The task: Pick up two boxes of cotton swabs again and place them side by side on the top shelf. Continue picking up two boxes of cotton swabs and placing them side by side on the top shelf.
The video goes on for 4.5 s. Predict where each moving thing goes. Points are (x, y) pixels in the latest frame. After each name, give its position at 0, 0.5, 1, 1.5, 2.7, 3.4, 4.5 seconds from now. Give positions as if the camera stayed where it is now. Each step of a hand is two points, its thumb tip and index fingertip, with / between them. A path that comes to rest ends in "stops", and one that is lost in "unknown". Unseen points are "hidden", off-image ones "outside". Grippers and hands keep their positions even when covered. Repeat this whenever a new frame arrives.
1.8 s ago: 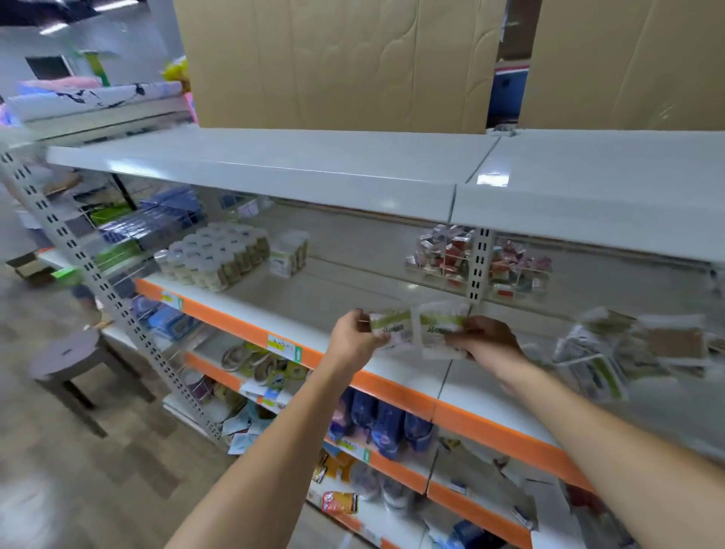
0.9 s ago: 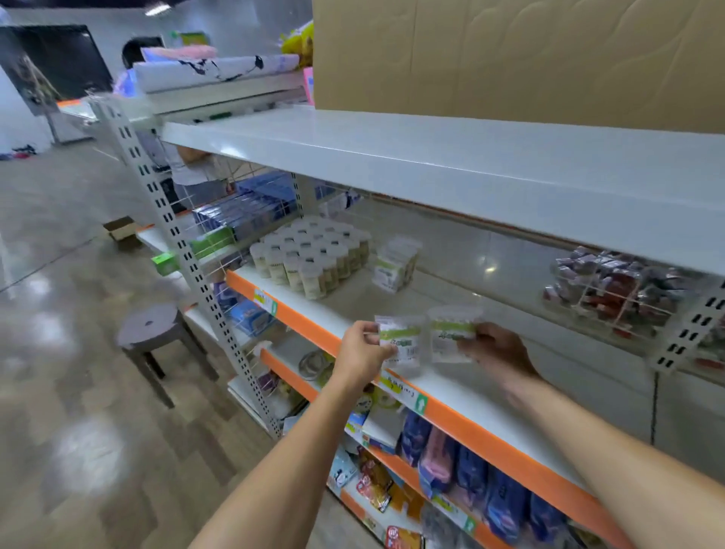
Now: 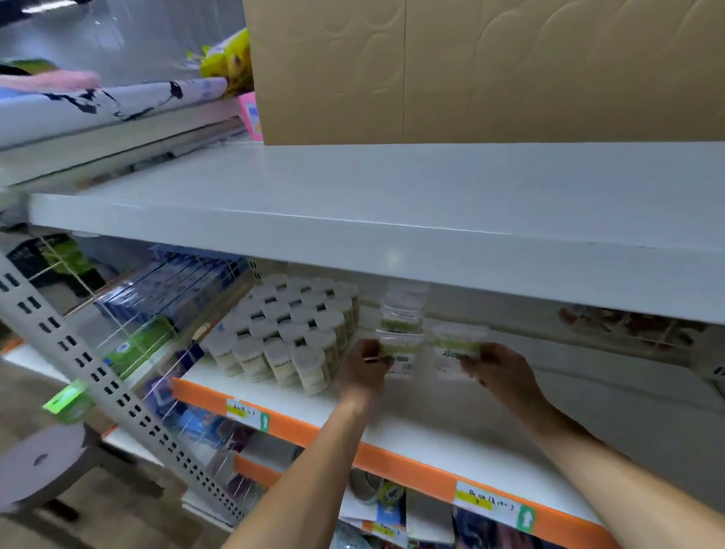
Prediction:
green-label cotton swab pack: (399, 354) (387, 337) hidden hidden hidden hidden hidden
green-label cotton swab pack: (458, 353) (418, 356) (394, 350) stops
left hand: (389, 358)/(384, 347) (383, 346)/(378, 331) (365, 381)/(367, 340) (380, 395)/(395, 384) (623, 448)/(619, 434) outside outside
right hand: (462, 362)/(464, 356) (417, 369)/(425, 362) (396, 366)/(404, 356) (394, 361)/(415, 352) (657, 496)/(662, 464) outside outside

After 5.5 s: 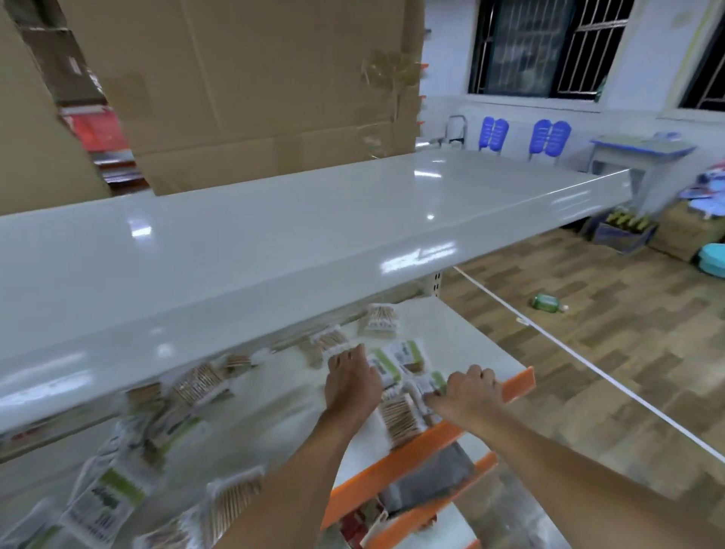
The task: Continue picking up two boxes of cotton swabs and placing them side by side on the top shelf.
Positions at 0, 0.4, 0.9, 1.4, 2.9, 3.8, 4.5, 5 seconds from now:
green-label cotton swab pack: (383, 369) (374, 369) (360, 387) (345, 388) outside outside hidden outside
green-label cotton swab pack: (429, 388) (423, 372) (408, 372) (388, 369) outside outside outside outside
left hand: (369, 367)/(362, 352) (377, 379)/(353, 352) (352, 390)/(351, 382) (345, 405)/(332, 401) outside unknown
right hand: (426, 395)/(451, 395) (416, 387)/(434, 357) (406, 380)/(414, 367) (390, 374)/(391, 361) outside/(29, 518) outside outside outside

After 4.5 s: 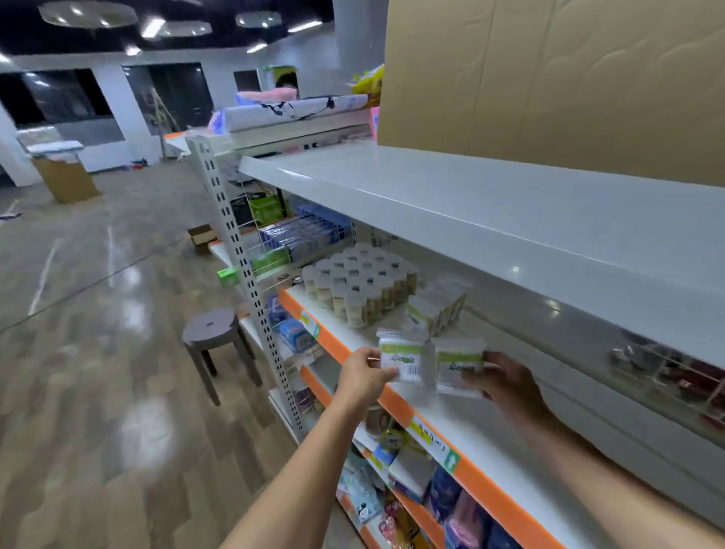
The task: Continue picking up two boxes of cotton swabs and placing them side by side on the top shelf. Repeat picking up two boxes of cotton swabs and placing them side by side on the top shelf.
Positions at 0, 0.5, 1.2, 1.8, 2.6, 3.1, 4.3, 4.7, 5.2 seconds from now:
green-label cotton swab pack: (401, 358) (401, 336) (402, 318) hidden hidden hidden hidden hidden hidden
green-label cotton swab pack: (459, 367) (441, 348) (414, 337) (399, 332) stops
left hand: (396, 368)/(387, 360) (392, 338)/(390, 332) (386, 332)/(397, 313) (376, 338)/(399, 313) (374, 352)/(380, 325) (463, 415)/(478, 412) outside outside outside
right hand: (464, 378)/(468, 359) (442, 354)/(449, 340) (409, 347)/(422, 339) (397, 339)/(409, 334) (416, 366)/(426, 356) (502, 450)/(520, 437) outside outside outside

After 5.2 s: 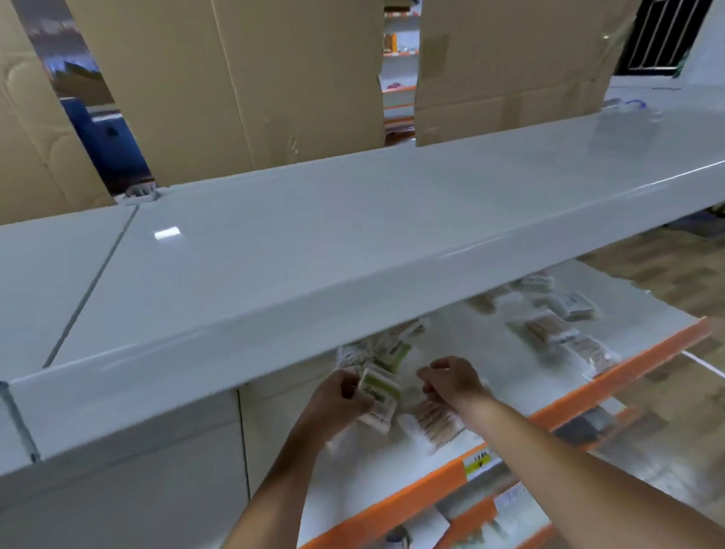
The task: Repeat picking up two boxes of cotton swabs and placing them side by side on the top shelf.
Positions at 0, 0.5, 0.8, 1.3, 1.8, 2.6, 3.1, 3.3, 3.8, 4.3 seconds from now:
green-label cotton swab pack: (378, 397) (375, 396) (374, 396) (370, 393) (360, 384) (327, 372) (232, 475) (179, 521) outside outside
green-label cotton swab pack: (392, 353) (392, 353) (392, 353) (392, 356) (397, 361) (402, 353) (310, 430) (266, 461) outside outside
left hand: (371, 405)/(370, 392) (368, 405)/(366, 387) (369, 405)/(364, 388) (367, 403)/(357, 385) (361, 395)/(346, 381) (325, 388)/(305, 378) (232, 495)/(201, 490) (173, 537)/(139, 534) outside outside
right hand: (419, 374)/(427, 374) (396, 364)/(404, 375) (394, 359)/(405, 368) (396, 347)/(398, 361) (405, 357)/(418, 350) (410, 347)/(414, 327) (321, 411)/(320, 388) (270, 441)/(273, 412) outside/(119, 505) outside/(14, 524)

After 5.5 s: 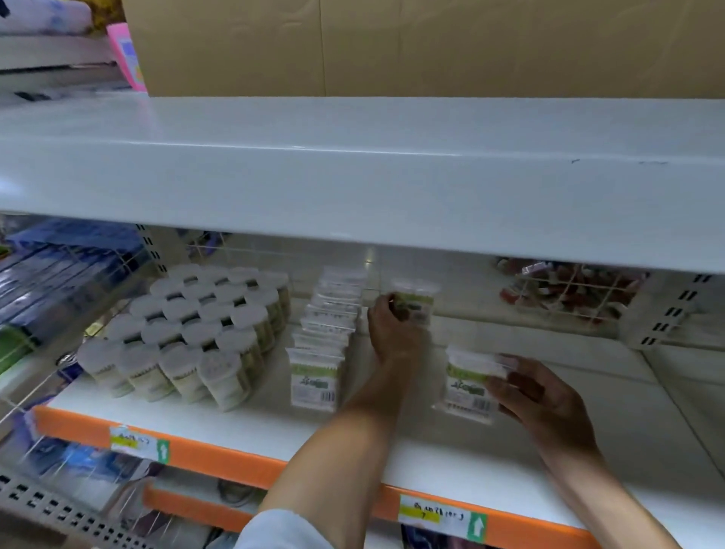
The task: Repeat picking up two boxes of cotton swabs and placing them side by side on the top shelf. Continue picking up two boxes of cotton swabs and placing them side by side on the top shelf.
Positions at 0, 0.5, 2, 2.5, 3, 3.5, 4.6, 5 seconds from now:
green-label cotton swab pack: (471, 386) (440, 336) (414, 314) stops
left hand: (403, 316)/(398, 296) (403, 302)/(384, 295) (491, 380)/(493, 369) (668, 421)/(667, 411) outside outside outside outside
right hand: (490, 385)/(495, 364) (450, 329)/(463, 308) (529, 381)/(535, 363) (714, 454)/(706, 420) outside outside outside outside

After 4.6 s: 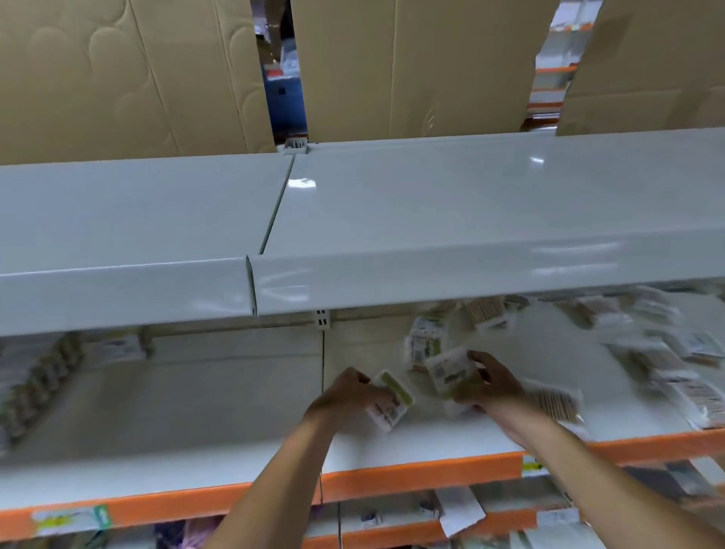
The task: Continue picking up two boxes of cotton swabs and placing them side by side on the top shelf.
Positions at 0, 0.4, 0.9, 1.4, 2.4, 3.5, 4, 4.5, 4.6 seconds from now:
green-label cotton swab pack: (390, 400) (388, 412) (384, 408) (383, 407) (137, 383) (87, 360) hidden hidden hidden
green-label cotton swab pack: (452, 372) (448, 372) (441, 386) (439, 387) (212, 386) (115, 360) (97, 366) stops
left hand: (395, 397)/(382, 405) (384, 415)/(378, 410) (371, 414)/(368, 404) (373, 414)/(368, 402) (123, 400)/(122, 388) (87, 364)/(85, 359) (63, 409)/(81, 388) (78, 413)/(95, 389) (91, 411)/(112, 391)
right hand: (455, 399)/(458, 361) (454, 386)/(450, 356) (434, 397)/(438, 375) (433, 403)/(438, 388) (218, 395)/(230, 379) (123, 376)/(132, 358) (108, 378)/(119, 363) (105, 372)/(134, 359) (119, 371)/(143, 360)

